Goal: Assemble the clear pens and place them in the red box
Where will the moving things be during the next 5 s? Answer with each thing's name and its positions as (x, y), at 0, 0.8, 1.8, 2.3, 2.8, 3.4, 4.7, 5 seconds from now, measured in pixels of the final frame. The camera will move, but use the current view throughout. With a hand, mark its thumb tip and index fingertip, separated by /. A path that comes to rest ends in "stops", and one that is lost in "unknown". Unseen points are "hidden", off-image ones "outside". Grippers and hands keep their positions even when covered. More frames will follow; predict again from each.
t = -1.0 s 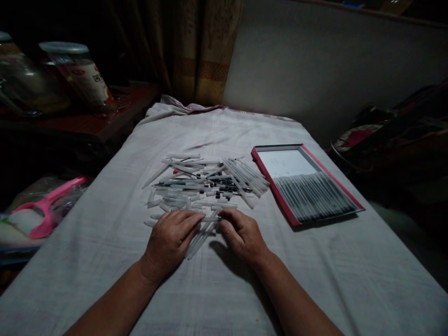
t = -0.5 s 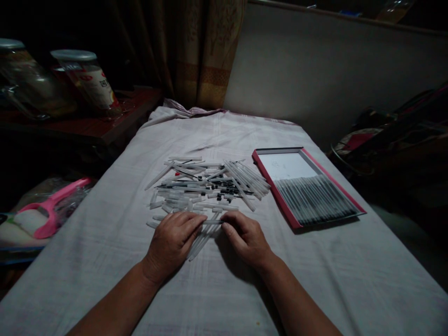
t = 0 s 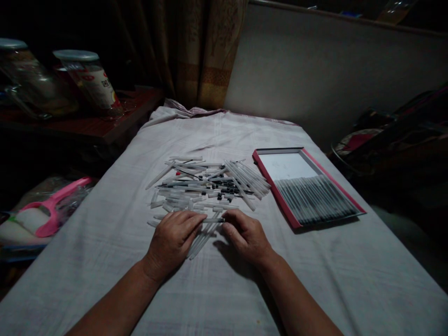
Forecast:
clear pen: (214, 220) (214, 221) (214, 219) (239, 202) (238, 203) (230, 213) (230, 212) (295, 187)
left hand: (199, 225)/(206, 217) (201, 227)/(207, 218) (201, 224)/(205, 215) (200, 207)/(200, 203) (201, 207)/(199, 205) (205, 218)/(207, 213) (208, 220)/(207, 207) (204, 218)/(207, 207)
right hand: (226, 223)/(222, 220) (226, 225)/(221, 224) (230, 221)/(224, 222) (259, 206)/(253, 203) (259, 207)/(253, 204) (256, 213)/(250, 212) (252, 220)/(246, 222) (304, 197)/(297, 195)

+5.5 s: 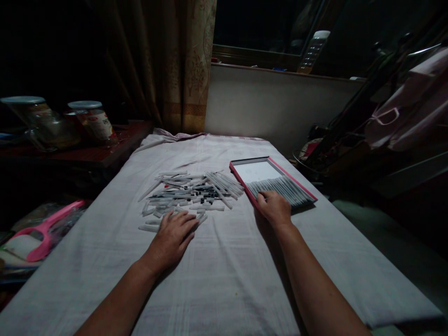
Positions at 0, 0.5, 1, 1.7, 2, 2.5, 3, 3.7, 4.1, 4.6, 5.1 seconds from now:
left hand: (191, 233)/(199, 222) (190, 222)/(198, 212) (189, 223)/(194, 216) (180, 217)/(188, 209) (184, 218)/(191, 211) (185, 219)/(192, 211) (183, 215)/(187, 208) (186, 220)/(193, 213) (188, 220)/(194, 214) (192, 222)/(196, 216) (192, 222)/(197, 217)
right hand: (260, 194)/(258, 195) (231, 206)/(229, 205) (227, 201)/(225, 200) (233, 203)/(234, 205) (235, 203)/(236, 204) (227, 207)/(229, 209) (214, 203)/(208, 203) (213, 214)/(208, 211) (210, 217)/(206, 214) (210, 216)/(209, 226) (210, 219)/(208, 221)

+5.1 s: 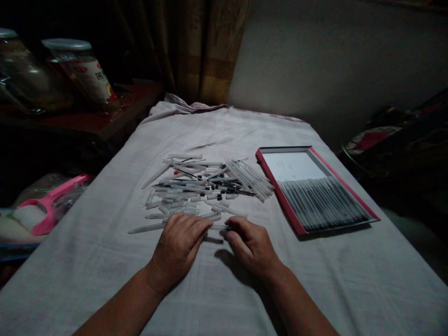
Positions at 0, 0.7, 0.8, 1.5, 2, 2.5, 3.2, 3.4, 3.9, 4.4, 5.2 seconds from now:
clear pen: (218, 227) (218, 227) (219, 227) (219, 231) (222, 229) (230, 224) (252, 204) (246, 209) (240, 213) (228, 229) (228, 229)
clear pen cap: hidden hidden hidden hidden hidden hidden hidden (212, 203) (214, 212) hidden hidden
left hand: (205, 231)/(212, 225) (205, 232)/(212, 225) (206, 232)/(213, 225) (208, 235)/(215, 228) (209, 235)/(219, 228) (222, 226)/(227, 214) (211, 205)/(214, 201) (208, 213)/(211, 206) (208, 220)/(213, 214) (213, 231)/(217, 226) (213, 231)/(218, 227)
right hand: (229, 230)/(226, 231) (232, 231)/(227, 231) (232, 231)/(228, 234) (230, 234)/(229, 240) (234, 229)/(235, 243) (242, 222)/(240, 228) (282, 203)/(275, 204) (279, 208)/(273, 208) (269, 210)/(263, 211) (242, 238)/(235, 236) (241, 236)/(233, 239)

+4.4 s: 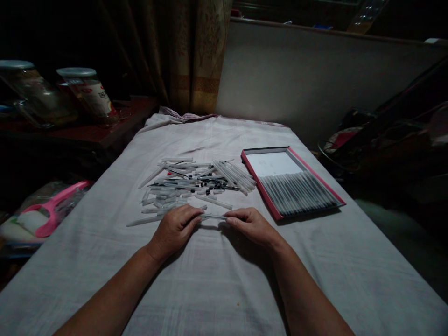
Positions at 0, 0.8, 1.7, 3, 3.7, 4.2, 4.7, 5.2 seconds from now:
clear pen: (214, 217) (213, 216) (277, 195) hidden hidden hidden hidden hidden
thin ink refill: hidden hidden hidden (239, 189) (234, 189) (231, 198) (229, 201) (217, 201)
left hand: (201, 218)/(205, 215) (200, 218)/(205, 215) (195, 211)/(199, 204) (197, 212)/(202, 200) (192, 210)/(196, 203) (188, 206)/(194, 200) (186, 205)/(192, 200) (191, 210)/(197, 203)
right hand: (224, 222)/(220, 224) (224, 221)/(219, 226) (279, 195)/(276, 196) (262, 190)/(260, 191) (246, 193)/(246, 193) (251, 198)/(249, 197) (249, 202)/(250, 202) (222, 205)/(218, 197)

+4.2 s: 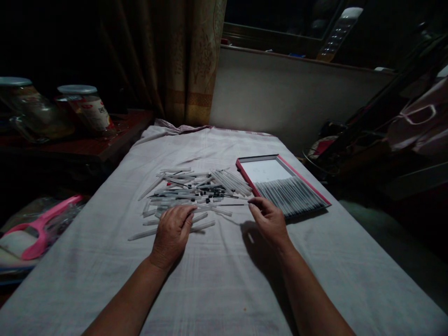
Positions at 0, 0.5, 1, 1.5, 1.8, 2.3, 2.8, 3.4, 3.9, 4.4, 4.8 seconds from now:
clear pen: (196, 209) (197, 208) (206, 210) (191, 203) (191, 201) (193, 203) (205, 216) (208, 216) (210, 216) stops
thin ink refill: (231, 204) (230, 208) (219, 208) hidden hidden hidden hidden hidden hidden hidden hidden
left hand: (191, 215)/(196, 209) (189, 214)/(194, 209) (194, 218)/(199, 211) (185, 210)/(188, 205) (184, 210)/(187, 204) (186, 212)/(190, 205) (198, 221)/(201, 215) (199, 221)/(203, 216) stops
right hand: (249, 204)/(247, 203) (249, 207)/(250, 208) (224, 212)/(219, 204) (208, 199)/(208, 200) (209, 197)/(207, 197) (215, 201)/(214, 201) (228, 214)/(229, 212) (224, 210)/(227, 211) (222, 218)/(220, 216) (225, 220)/(222, 219) (225, 220)/(222, 223)

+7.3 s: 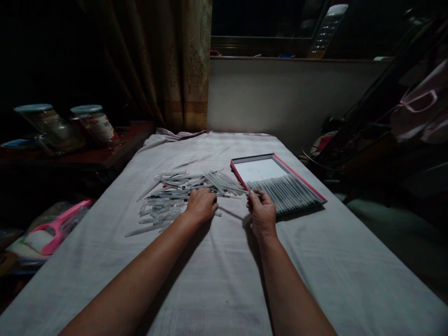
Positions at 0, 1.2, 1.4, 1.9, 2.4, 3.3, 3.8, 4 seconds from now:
clear pen: (234, 189) (208, 214) (204, 225) (200, 225) (260, 187) hidden hidden hidden
left hand: (216, 204)/(214, 204) (192, 222)/(197, 219) (189, 228)/(195, 224) (188, 231)/(193, 227) (186, 220)/(188, 210) (173, 213)/(178, 209) (169, 212)/(174, 207) (160, 208)/(165, 203)
right hand: (249, 189)/(251, 192) (223, 203)/(223, 209) (214, 223)/(218, 231) (210, 226)/(211, 235) (268, 191)/(266, 193) (226, 198)/(221, 195) (223, 197)/(224, 198) (225, 198)/(226, 199)

